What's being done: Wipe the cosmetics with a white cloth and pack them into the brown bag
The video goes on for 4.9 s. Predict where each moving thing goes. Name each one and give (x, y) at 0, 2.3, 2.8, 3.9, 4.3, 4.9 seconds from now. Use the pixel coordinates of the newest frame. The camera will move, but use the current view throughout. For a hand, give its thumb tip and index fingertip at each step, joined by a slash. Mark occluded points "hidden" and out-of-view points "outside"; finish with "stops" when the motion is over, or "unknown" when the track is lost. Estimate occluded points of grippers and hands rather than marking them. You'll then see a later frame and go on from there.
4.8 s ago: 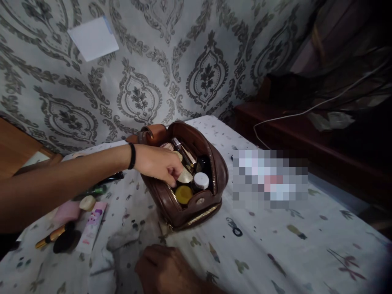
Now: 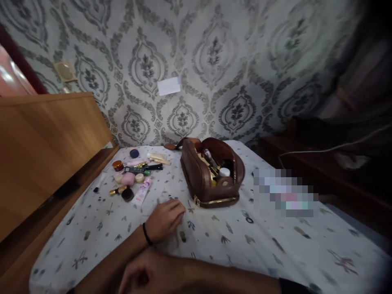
left hand: (181, 212)/(185, 216) (101, 149)/(104, 152) (133, 180)/(130, 173) (136, 179)/(131, 173) (134, 178)/(129, 172) (127, 175)/(126, 171)

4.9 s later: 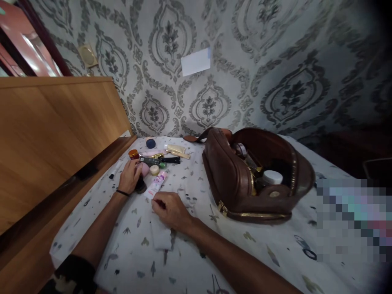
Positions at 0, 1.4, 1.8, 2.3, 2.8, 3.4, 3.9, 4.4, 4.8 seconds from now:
white cloth: (161, 234) (161, 234) (161, 234) (161, 234) (161, 234) (161, 234) (162, 233) (171, 189) (176, 194)
shiny gold cosmetic tube: (157, 156) hidden hidden (162, 153) (159, 166) (172, 172) (175, 170) (180, 180) (173, 182)
left hand: (141, 166)/(142, 161) (161, 157)/(160, 155) (162, 155)/(160, 152) (166, 150)/(163, 149) (158, 158)/(158, 156) (158, 193)/(160, 193) (164, 228)/(174, 205) (166, 184)/(165, 183) (176, 194)/(171, 177)
right hand: (155, 203)/(160, 210) (158, 194)/(161, 203) (159, 194)/(162, 203) (158, 194)/(161, 202) (162, 183)/(163, 178) (168, 176)/(171, 179) (172, 176)/(175, 177) (178, 192)/(179, 189) (171, 197)/(174, 198)

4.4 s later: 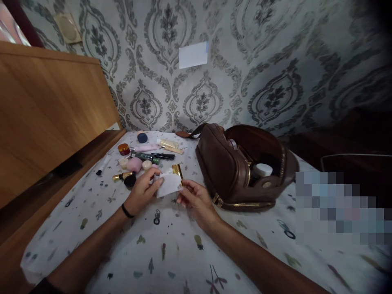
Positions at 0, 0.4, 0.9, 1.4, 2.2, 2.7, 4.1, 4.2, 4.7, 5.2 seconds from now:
white cloth: (168, 184) (173, 188) (165, 182) (158, 182) (162, 184) (158, 189) (160, 189) (158, 188) (154, 188) (154, 188)
shiny gold cosmetic tube: (178, 174) (171, 176) (172, 192) (173, 180) (171, 192) (169, 193) (170, 193) (168, 190) stops
left hand: (163, 179)/(162, 177) (174, 188)/(167, 172) (163, 176)/(164, 178) (161, 176)/(158, 170) (172, 189)/(167, 168) (162, 177)/(164, 185) (171, 188)/(170, 177) (168, 183)/(167, 179) (159, 173)/(161, 181) (161, 173)/(163, 180)
right hand: (177, 185)/(176, 183) (170, 191)/(172, 192) (167, 197)/(166, 197) (173, 190)/(172, 183) (172, 194)/(168, 184) (167, 202)/(166, 185) (171, 194)/(167, 182) (168, 199)/(166, 184) (170, 196)/(168, 185) (166, 204)/(166, 186)

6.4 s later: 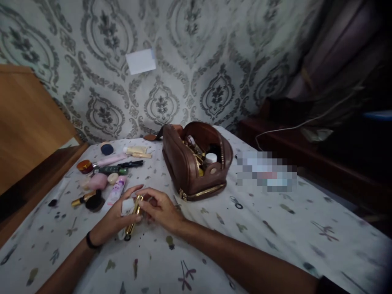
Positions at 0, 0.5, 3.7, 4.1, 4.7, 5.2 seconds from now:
white cloth: (127, 209) (119, 209) hidden hidden hidden (132, 210)
shiny gold cosmetic tube: (134, 216) (142, 192) hidden hidden (214, 167) (208, 168)
left hand: (142, 215)/(143, 186) (135, 206)/(134, 191) (214, 161)/(212, 167) (213, 159)/(210, 168) (211, 149)/(210, 154) (133, 174)/(132, 176)
right hand: (135, 201)/(134, 197) (156, 182)/(158, 183) unknown

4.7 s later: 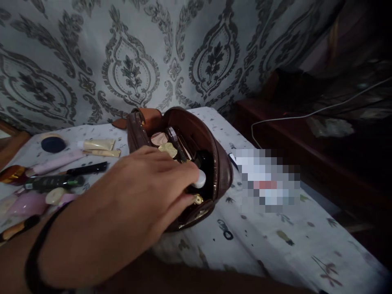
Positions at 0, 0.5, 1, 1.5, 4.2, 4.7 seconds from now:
white cloth: hidden (85, 241) (85, 241) (85, 241) (66, 252) hidden
shiny gold cosmetic tube: (196, 199) (186, 200) (186, 200) (186, 200) hidden hidden
black makeup brush with gold handle: (17, 229) (17, 229) (17, 229) (6, 236) (36, 269) (36, 271)
left hand: (191, 191)/(190, 190) (61, 213)/(70, 208) outside outside/(5, 237) (70, 252)/(73, 242) unknown
right hand: outside (101, 285)/outside (90, 278)/(89, 285) (66, 277)/(69, 273) outside/(80, 275) (70, 292)/(79, 273)

